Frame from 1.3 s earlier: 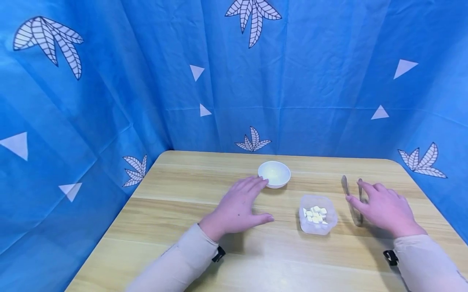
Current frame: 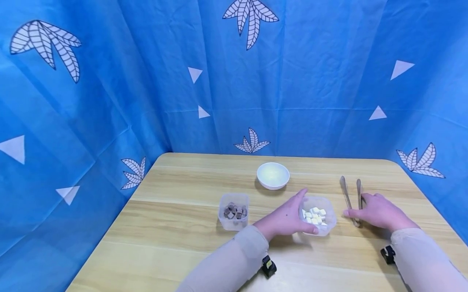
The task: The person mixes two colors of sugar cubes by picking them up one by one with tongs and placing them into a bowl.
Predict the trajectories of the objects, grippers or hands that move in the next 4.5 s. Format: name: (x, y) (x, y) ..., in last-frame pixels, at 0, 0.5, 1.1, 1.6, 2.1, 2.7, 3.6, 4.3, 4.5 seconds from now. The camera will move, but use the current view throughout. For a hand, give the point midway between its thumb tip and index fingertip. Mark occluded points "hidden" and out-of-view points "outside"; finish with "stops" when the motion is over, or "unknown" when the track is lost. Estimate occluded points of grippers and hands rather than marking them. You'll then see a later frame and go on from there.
metal tongs: (353, 201) (353, 196) (345, 188) (341, 183) (346, 192) (341, 202) (340, 195) (310, 170) (306, 170)
white sugar cube: hidden hidden hidden hidden hidden hidden (313, 197) (287, 171) (284, 171)
right hand: (353, 205) (356, 204) (355, 196) (348, 187) (354, 192) (344, 205) (346, 197) (314, 171) (310, 171)

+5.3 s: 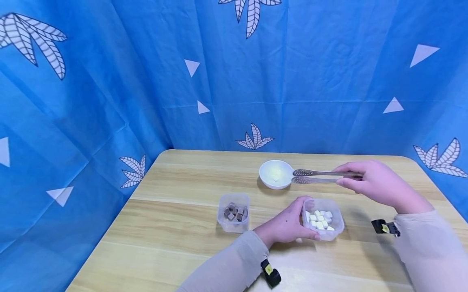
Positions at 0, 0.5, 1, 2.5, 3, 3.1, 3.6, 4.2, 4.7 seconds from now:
metal tongs: (327, 176) (347, 183) (350, 180) (335, 213) (339, 211) (342, 209) (351, 201) (324, 174) (310, 169)
white sugar cube: hidden hidden hidden hidden (318, 213) (320, 210) (320, 201) (298, 175) (288, 171)
right hand: (334, 177) (357, 187) (360, 184) (341, 216) (344, 213) (347, 211) (359, 202) (330, 176) (314, 170)

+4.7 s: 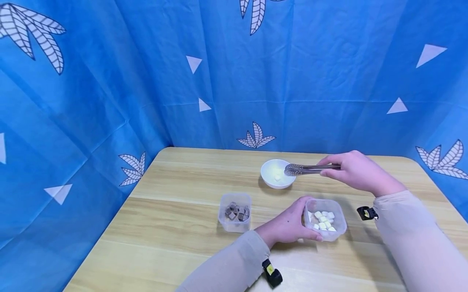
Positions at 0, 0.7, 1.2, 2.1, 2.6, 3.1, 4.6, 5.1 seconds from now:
metal tongs: (313, 169) (322, 175) (350, 198) (335, 215) (337, 214) (349, 208) (308, 172) (332, 181)
white sugar cube: hidden hidden hidden hidden (317, 216) (320, 209) (287, 173) hidden
right hand: (317, 170) (328, 177) (356, 200) (339, 218) (341, 217) (356, 209) (312, 174) (338, 184)

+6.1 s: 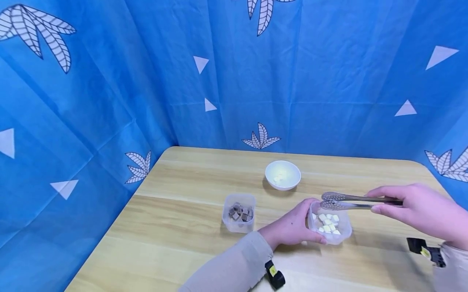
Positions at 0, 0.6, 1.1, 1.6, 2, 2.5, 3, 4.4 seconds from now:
metal tongs: (361, 202) (346, 213) (341, 216) (340, 216) (342, 214) (350, 211) (352, 202) (313, 173)
white sugar cube: hidden hidden hidden hidden (320, 215) (323, 212) (321, 201) (291, 174)
right hand: (366, 204) (352, 216) (342, 220) (342, 220) (346, 218) (358, 214) (361, 202) (319, 174)

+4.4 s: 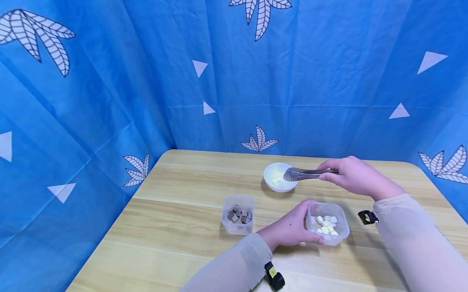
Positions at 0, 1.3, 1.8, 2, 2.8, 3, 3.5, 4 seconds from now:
metal tongs: (311, 174) (346, 192) (353, 207) (352, 210) (345, 215) (339, 216) (341, 215) (350, 209)
white sugar cube: (290, 175) (280, 180) stops
white sugar cube: hidden hidden hidden hidden hidden (319, 218) (319, 215) (322, 208)
right hand: (316, 175) (353, 195) (360, 211) (357, 215) (349, 220) (345, 222) (347, 219) (356, 213)

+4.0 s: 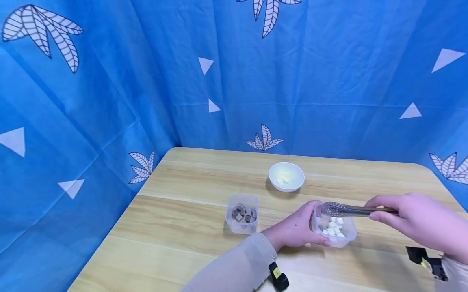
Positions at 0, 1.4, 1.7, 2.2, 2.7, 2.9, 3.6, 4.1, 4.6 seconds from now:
metal tongs: (358, 211) (318, 175) (318, 175) (339, 184) (360, 202) (360, 209) (345, 220) (350, 214) (346, 215)
white sugar cube: (328, 209) (297, 176) hidden hidden hidden hidden hidden hidden hidden
right hand: (364, 214) (324, 178) (324, 178) (345, 188) (365, 205) (365, 212) (348, 224) (353, 218) (349, 219)

